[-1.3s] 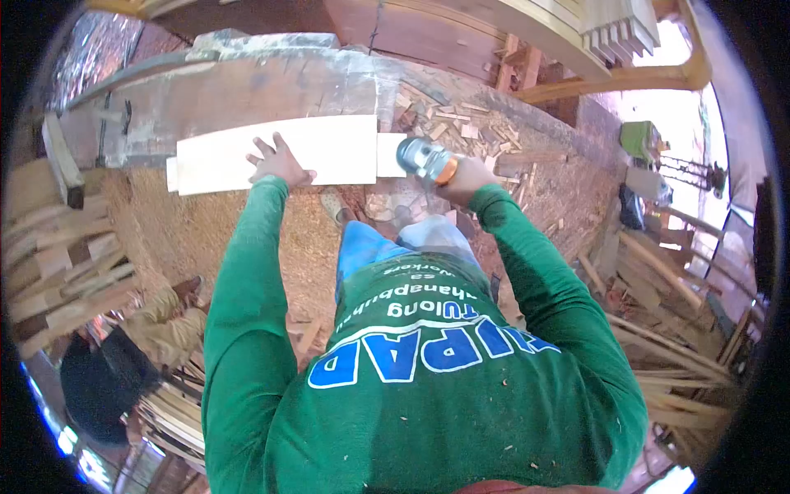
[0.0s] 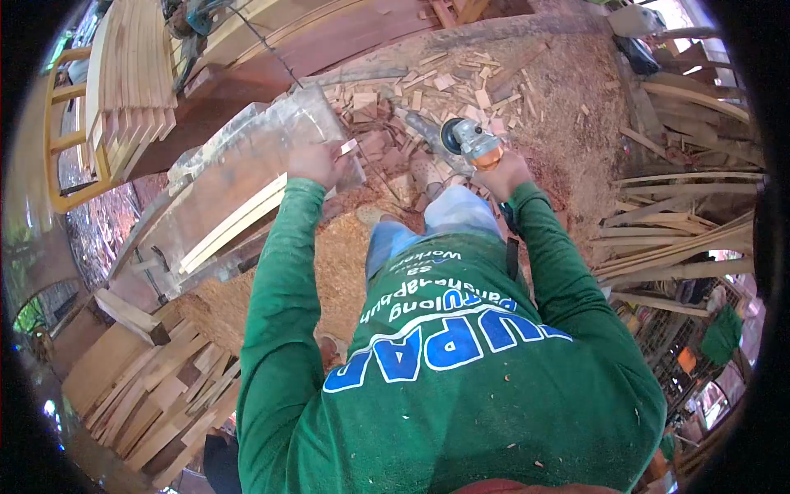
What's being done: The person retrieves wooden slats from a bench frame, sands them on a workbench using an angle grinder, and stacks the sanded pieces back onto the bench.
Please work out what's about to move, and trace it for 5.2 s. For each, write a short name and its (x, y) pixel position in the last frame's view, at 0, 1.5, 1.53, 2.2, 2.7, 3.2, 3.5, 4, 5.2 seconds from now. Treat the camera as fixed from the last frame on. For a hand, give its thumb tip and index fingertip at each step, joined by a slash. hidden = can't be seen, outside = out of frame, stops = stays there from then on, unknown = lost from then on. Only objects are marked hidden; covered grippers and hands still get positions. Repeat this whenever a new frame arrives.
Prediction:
pale wooden slat with tenon ends: (259, 207) (280, 231) (280, 231) (284, 227) (281, 225) (245, 189) (272, 209) (275, 201) (272, 202)
orange and silver angle grinder: (479, 146) (381, 181) (379, 175) (380, 181) (424, 112) (502, 167) (488, 173) (383, 171) (395, 117)
left hand: (353, 156)/(341, 145) (314, 230)/(310, 200) (315, 229)/(310, 200) (313, 230)/(310, 199) (311, 236)/(303, 199) (272, 179)/(249, 170) (297, 186)/(282, 172) (297, 206)/(263, 167) (296, 206)/(260, 169)
right hand: (476, 174)/(483, 161) (402, 198)/(399, 177) (401, 193)/(398, 173) (400, 194)/(400, 177) (427, 143)/(439, 134) (489, 193)/(503, 187) (478, 205)/(489, 197) (399, 194)/(404, 175) (407, 141)/(414, 126)

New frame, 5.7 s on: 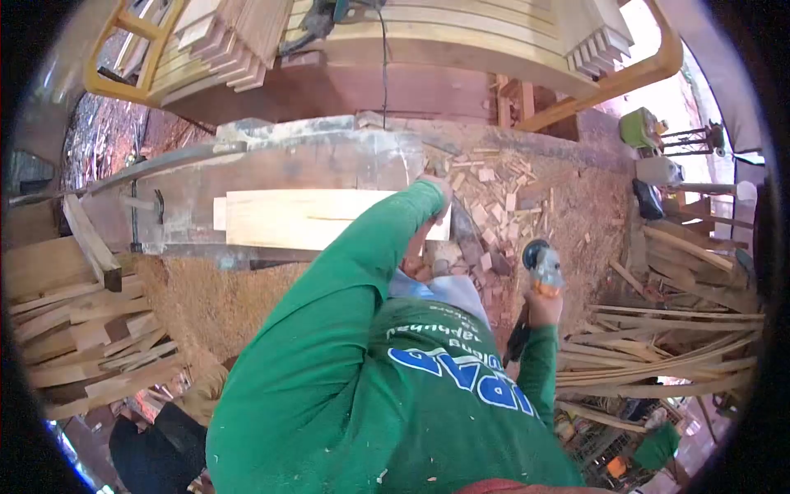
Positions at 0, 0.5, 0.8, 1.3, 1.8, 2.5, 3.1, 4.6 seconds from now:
pale wooden slat with tenon ends: (328, 219) (316, 231) (319, 222) (193, 136) (299, 215) (318, 218) (325, 220) (326, 220)
orange and silver angle grinder: (546, 270) (541, 257) (537, 243) (538, 234) (542, 247) (480, 229) (449, 204) (445, 209)
left hand: (436, 222)/(435, 200) (442, 206)/(435, 179) (342, 231)/(326, 201) (176, 141)/(176, 126) (242, 224)/(256, 212) (298, 236)/(266, 232) (340, 239)/(288, 216) (337, 238)/(293, 218)
right hand: (528, 289)/(535, 283) (524, 277)/(530, 272) (520, 265)/(529, 259) (521, 257)/(529, 249) (526, 272)/(535, 262) (480, 258)/(487, 240) (460, 228)/(464, 209) (457, 233)/(464, 214)

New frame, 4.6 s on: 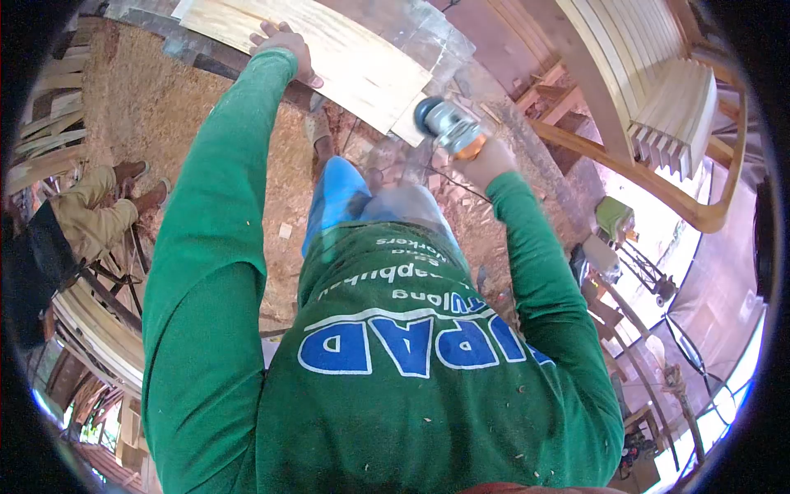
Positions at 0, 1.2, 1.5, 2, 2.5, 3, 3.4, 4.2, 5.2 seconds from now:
pale wooden slat with tenon ends: (315, 52) (314, 49) (314, 51) (312, 48) (319, 44) (303, 39) (322, 16) (323, 27) (296, 59)
orange and silver angle grinder: (456, 130) (460, 117) (450, 136) (461, 128) (508, 171) (479, 271) (490, 269) (473, 239) (421, 166)
left hand: (312, 77)/(281, 29) (309, 83)/(287, 38) (308, 80)/(285, 40) (314, 84)/(290, 46) (357, 132)/(380, 73) (429, 139)/(441, 118) (429, 124)/(437, 112) (338, 45)/(372, 39) (308, 123)/(350, 57)
right hand: (451, 161)/(468, 149) (462, 150)/(474, 140) (450, 166)/(461, 155) (456, 154)/(465, 151) (485, 186)/(486, 179) (453, 275)/(467, 270) (462, 273)/(470, 271) (447, 247)/(456, 245) (408, 198)/(425, 187)

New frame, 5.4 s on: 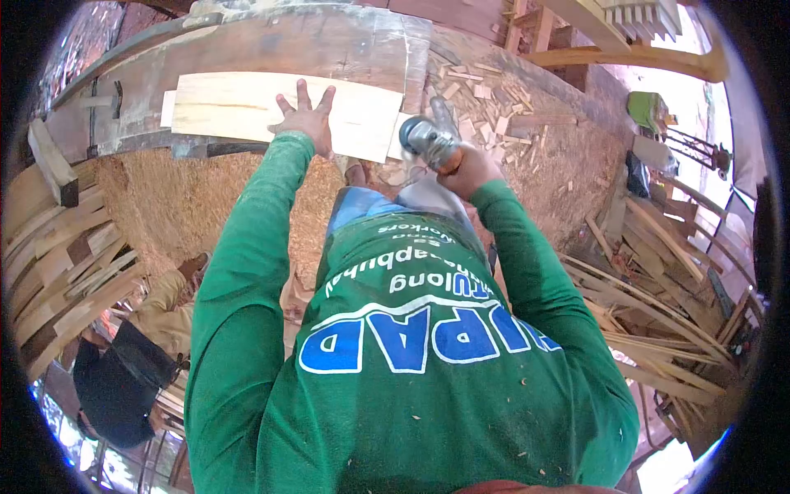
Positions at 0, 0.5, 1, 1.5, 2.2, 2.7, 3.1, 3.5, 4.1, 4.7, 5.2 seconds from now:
pale wooden slat with tenon ends: (289, 112) (290, 112) (291, 112) (292, 111) (296, 110) (293, 109) (286, 93) (281, 62) (301, 68) (316, 81) (317, 80)
orange and silver angle grinder: (434, 147) (427, 158) (428, 159) (441, 136) (423, 172) (519, 158) (538, 208) (530, 207) (526, 214) (502, 181) (467, 113)
right hand: (441, 177)/(450, 157) (440, 182)/(453, 164) (442, 182)/(447, 161) (448, 167)/(457, 152) (440, 189)/(452, 174) (506, 180)/(514, 173) (519, 227)/(529, 221) (508, 219)/(517, 210) (504, 229)/(515, 225) (486, 206)/(493, 197) (471, 141)/(479, 125)

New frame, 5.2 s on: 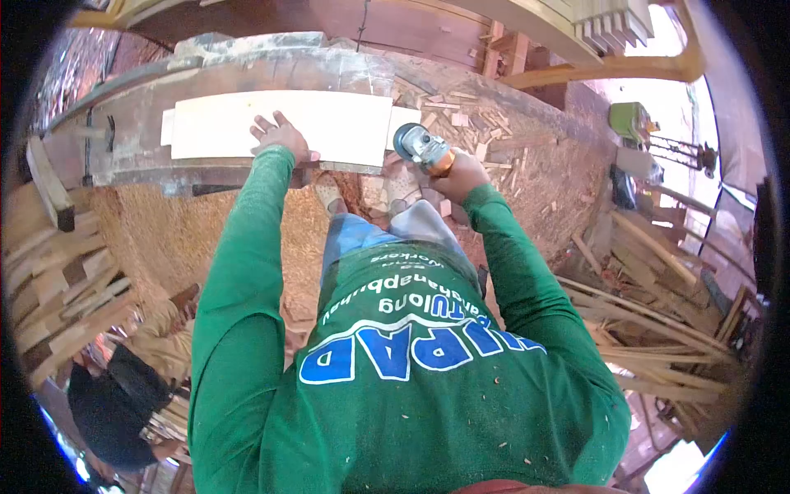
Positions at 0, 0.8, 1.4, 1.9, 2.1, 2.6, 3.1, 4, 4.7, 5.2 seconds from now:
pale wooden slat with tenon ends: (286, 126) (289, 130) (288, 129) (288, 129) (287, 129) (287, 131) (285, 132) (251, 137) (267, 146) (267, 146)
orange and silver angle grinder: (427, 151) (425, 148) (432, 116) (423, 149) (430, 108) (427, 143) (452, 118) (531, 254) (511, 139) (298, 102)
right hand: (431, 178)/(440, 161) (444, 165)/(447, 149) (445, 144)/(451, 128) (441, 166)/(441, 148) (441, 136)/(446, 120) (446, 162)/(450, 144) (452, 147)/(461, 140) (509, 263)/(514, 261) (485, 159)/(488, 145) (287, 135)/(290, 117)

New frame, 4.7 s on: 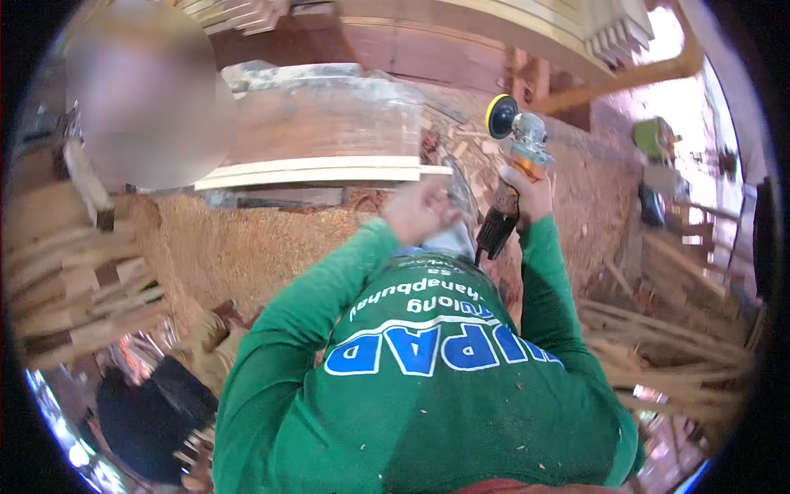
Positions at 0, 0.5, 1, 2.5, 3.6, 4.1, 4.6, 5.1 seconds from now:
pale wooden slat with tenon ends: (316, 173) (316, 173) (316, 173) (326, 187) (440, 166) (551, 197) (604, 105) (608, 28)
orange and silver angle grinder: (526, 151) (340, 116) (167, 185) (177, 142) (232, 143) (232, 143) hidden hidden
left hand: (461, 219)/(448, 187) (367, 215)/(383, 209) (204, 200)/(205, 191) (181, 170)/(190, 175) (331, 64)/(357, 63) (588, 74)/(585, 76) outside outside
right hand: (504, 171)/(507, 159) (331, 144)/(334, 131) (270, 162)/(285, 128) (433, 171)/(446, 173) (595, 256)/(601, 249) (614, 322)/(606, 319) (653, 234)/(645, 231) (676, 69)/(665, 64)

